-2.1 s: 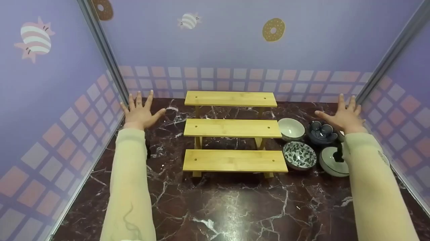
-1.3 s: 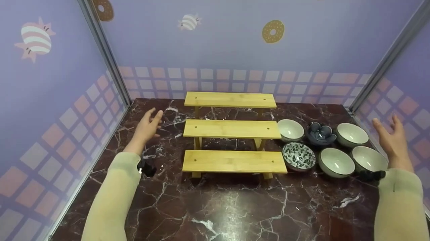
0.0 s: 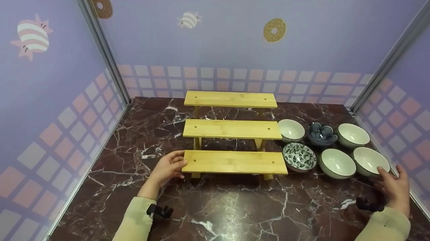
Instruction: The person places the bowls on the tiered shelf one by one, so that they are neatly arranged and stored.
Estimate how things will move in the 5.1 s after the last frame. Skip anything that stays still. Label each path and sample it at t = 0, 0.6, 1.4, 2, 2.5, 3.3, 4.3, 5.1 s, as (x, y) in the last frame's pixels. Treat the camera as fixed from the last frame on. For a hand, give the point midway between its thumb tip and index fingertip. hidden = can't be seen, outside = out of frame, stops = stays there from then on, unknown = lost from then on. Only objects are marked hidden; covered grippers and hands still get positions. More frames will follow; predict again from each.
white bowl with dark rim: (371, 162) (371, 162) (379, 160) (390, 148) (386, 133) (341, 112) (274, 95) (227, 91)
right hand: (385, 162) (374, 161) (383, 161) (396, 149) (393, 133) (348, 110) (281, 91) (235, 86)

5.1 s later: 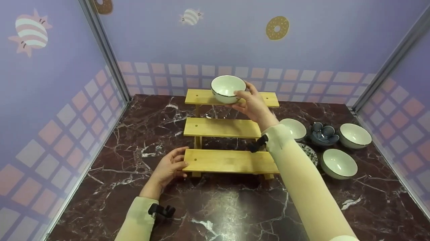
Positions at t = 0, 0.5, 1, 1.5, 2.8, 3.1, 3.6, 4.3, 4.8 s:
white bowl with dark rim: (228, 89) (219, 88) stops
right hand: (237, 84) (226, 84) (225, 84) (225, 83) (253, 87) (267, 92) (296, 105) (339, 129) (356, 141)

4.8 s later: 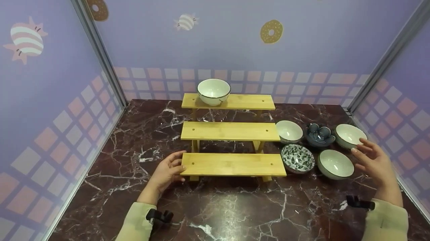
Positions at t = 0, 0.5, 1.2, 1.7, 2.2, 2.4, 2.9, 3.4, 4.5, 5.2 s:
white bowl with dark rim: (335, 165) (335, 165) (335, 165) (335, 165) (339, 163) (341, 160) (336, 145) (325, 127) (272, 92) (252, 89)
right hand: (352, 141) (349, 154) (343, 161) (343, 162) (348, 161) (349, 157) (345, 142) (333, 121) (279, 86) (258, 83)

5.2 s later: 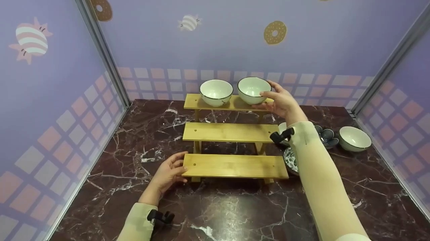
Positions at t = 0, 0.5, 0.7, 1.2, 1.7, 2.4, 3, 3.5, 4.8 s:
floral patterned bowl: (291, 160) (291, 160) (291, 160) (291, 160) (291, 160) (291, 160) (291, 160) (291, 160) (301, 161)
right hand: (261, 85) (258, 87) (258, 87) (263, 87) (279, 88) (308, 107) (320, 129) (317, 143) (306, 156)

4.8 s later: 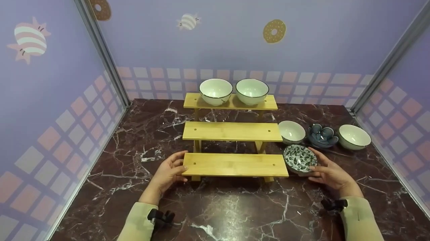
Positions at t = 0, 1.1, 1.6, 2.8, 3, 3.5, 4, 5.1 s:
floral patterned bowl: (300, 159) (310, 146) (306, 137) (258, 123) (248, 122) (226, 121) (218, 122) (217, 123)
right hand: (306, 154) (318, 141) (314, 131) (266, 116) (256, 116) (235, 114) (226, 116) (229, 116)

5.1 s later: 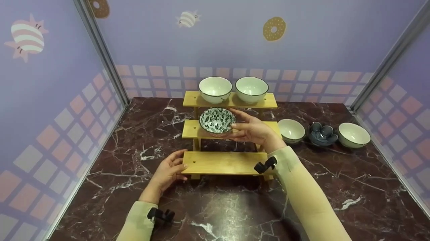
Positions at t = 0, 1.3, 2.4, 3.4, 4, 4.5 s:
right hand: (229, 115) (293, 122) (354, 135) (356, 133) (355, 135) (358, 132)

